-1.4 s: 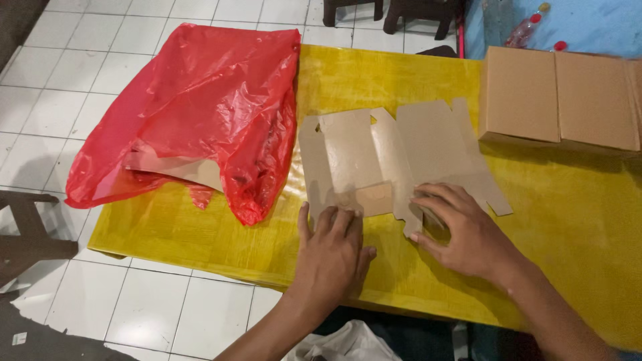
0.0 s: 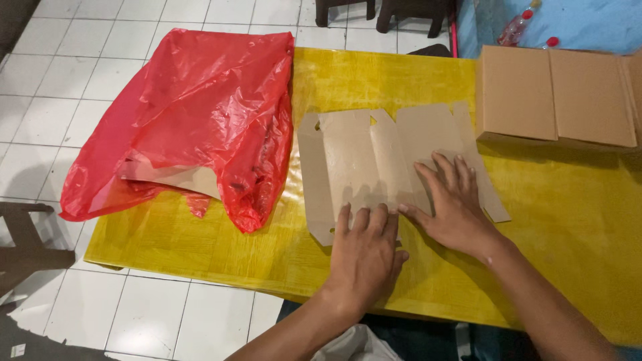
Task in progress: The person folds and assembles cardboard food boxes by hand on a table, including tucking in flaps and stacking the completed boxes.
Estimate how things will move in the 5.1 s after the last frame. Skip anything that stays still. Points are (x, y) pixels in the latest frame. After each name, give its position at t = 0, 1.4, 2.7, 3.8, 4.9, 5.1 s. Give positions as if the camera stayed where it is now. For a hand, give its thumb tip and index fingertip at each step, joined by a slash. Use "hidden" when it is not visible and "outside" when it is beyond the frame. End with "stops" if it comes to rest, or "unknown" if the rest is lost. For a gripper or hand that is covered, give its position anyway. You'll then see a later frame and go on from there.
flat brown cardboard box blank: (396, 172) (385, 172) stops
left hand: (405, 257)/(393, 211) (388, 214)/(383, 209) (414, 209)/(392, 202) (425, 265)/(400, 213) (418, 282)/(399, 216) (418, 279)/(400, 214)
right hand: (402, 209)/(421, 162) (433, 242)/(434, 221) (449, 219)/(451, 201) (437, 230)/(441, 209) (426, 241)/(446, 218) (427, 241)/(444, 219)

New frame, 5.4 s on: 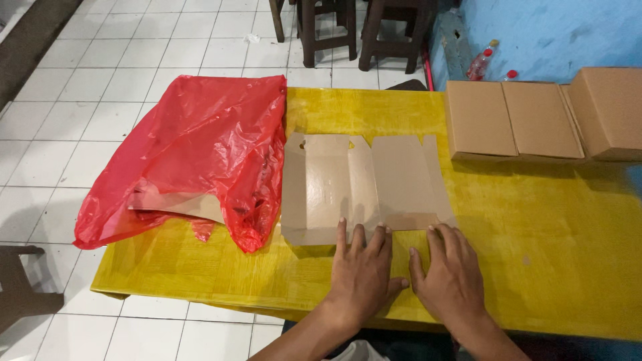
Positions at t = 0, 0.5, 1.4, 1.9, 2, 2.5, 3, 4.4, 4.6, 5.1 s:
flat brown cardboard box blank: (366, 190) (364, 188) (370, 178) (369, 183) (368, 183) (361, 190) (357, 198) (358, 209) stops
left hand: (407, 286)/(386, 227) (397, 267)/(385, 226) (419, 261)/(405, 221) (397, 164)/(389, 135) (392, 166)/(381, 135) (387, 172)/(378, 129) (383, 182)/(381, 135) (367, 180)/(355, 147) (355, 184)/(345, 147) (335, 172)/(335, 143)
right hand: (412, 252)/(433, 229) (417, 260)/(439, 228) (422, 260)/(442, 229) (424, 260)/(439, 226) (424, 259)/(441, 226) (419, 260)/(433, 230) (408, 183)/(415, 164) (399, 178)/(415, 155) stops

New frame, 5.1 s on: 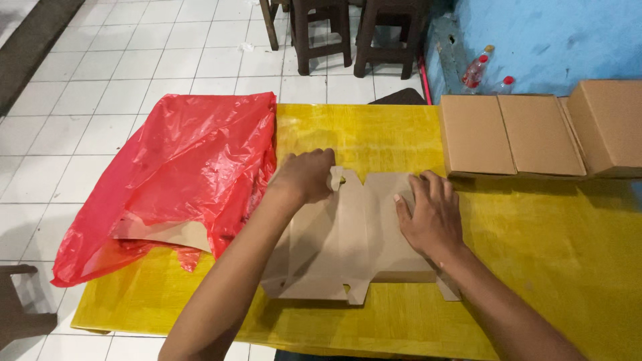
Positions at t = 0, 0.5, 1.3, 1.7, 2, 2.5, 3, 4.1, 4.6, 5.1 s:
flat brown cardboard box blank: (357, 233) (357, 227) (357, 227) (354, 228) (355, 222) (349, 219) stops
left hand: (330, 195)/(329, 165) (347, 195)/(329, 184) (326, 182)/(329, 173) (330, 180)/(330, 173) (329, 180)/(323, 163) (329, 176)/(317, 160) (329, 175)/(318, 166) (335, 204)/(336, 184) (331, 206)/(333, 190) (336, 203)/(336, 188)
right hand: (398, 200)/(414, 176) (400, 198)/(416, 176) (398, 200)/(413, 174) (355, 191)/(365, 162) (352, 182)/(355, 164) (353, 179)/(354, 165) (365, 183)/(356, 177) (357, 208)/(347, 179) (353, 205)/(355, 181) (355, 206)/(357, 182)

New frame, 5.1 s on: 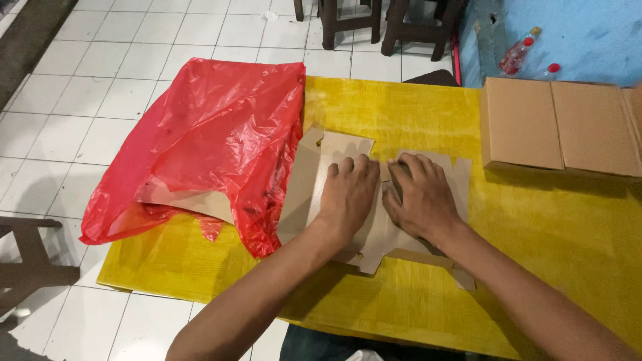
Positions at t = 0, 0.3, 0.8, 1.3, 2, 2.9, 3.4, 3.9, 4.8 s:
flat brown cardboard box blank: (374, 206) (374, 205) (380, 204) (374, 207) (375, 212) (359, 217) (359, 237) stops
left hand: (366, 185)/(367, 169) (365, 185)/(366, 168) (369, 184)/(366, 148) (343, 157)/(354, 138) (395, 157)/(398, 144) (397, 178)/(395, 173) (380, 216)/(380, 193) (386, 220)/(386, 184) (389, 223)/(384, 189)
right hand: (386, 190)/(391, 165) (386, 191)/(392, 164) (429, 184)/(431, 142) (424, 187)/(424, 143) (428, 171)/(417, 145) (426, 198)/(419, 180) (424, 223)/(417, 198) (414, 216)/(394, 183) (421, 217)/(423, 188)

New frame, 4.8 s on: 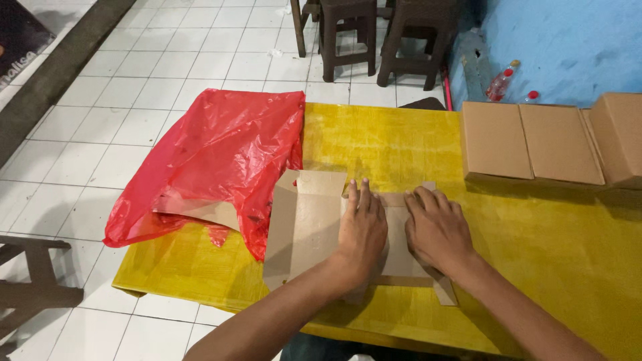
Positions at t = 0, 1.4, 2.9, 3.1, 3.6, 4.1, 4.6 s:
left hand: (379, 225)/(375, 194) (396, 193)/(402, 188) (400, 224)/(403, 200) (404, 226)/(411, 201) (412, 221)/(416, 195) (415, 225)/(419, 195) (411, 228)/(415, 200)
right hand: (410, 219)/(410, 193) (424, 216)/(441, 177) (435, 220)/(431, 210) (436, 231)/(429, 214) (423, 221)/(426, 197) (424, 222)/(433, 201) (425, 227)/(436, 203)

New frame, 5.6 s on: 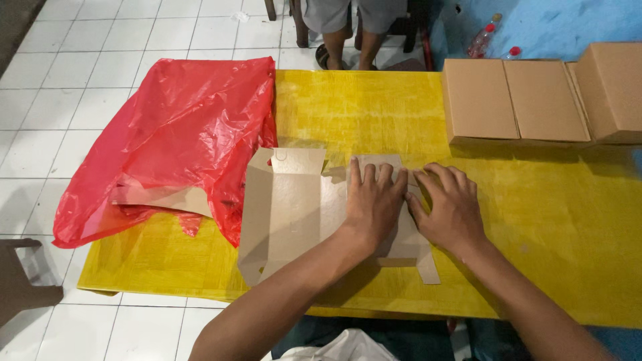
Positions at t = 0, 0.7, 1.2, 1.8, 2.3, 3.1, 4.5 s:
flat brown cardboard box blank: (333, 215) (334, 215) (332, 201) (333, 201) (335, 203) (332, 201) (333, 194)
left hand: (394, 201)/(400, 167) (389, 276)/(385, 243) (381, 247)/(382, 237) (389, 263)/(383, 253) (401, 266)/(413, 236) (415, 276)/(415, 238) (384, 260)/(375, 226)
right hand: (409, 198)/(417, 171) (434, 255)/(439, 233) (432, 264)/(430, 247) (423, 241)/(428, 231) (423, 248)/(425, 238) (421, 272)/(423, 246) (408, 260)/(421, 235)

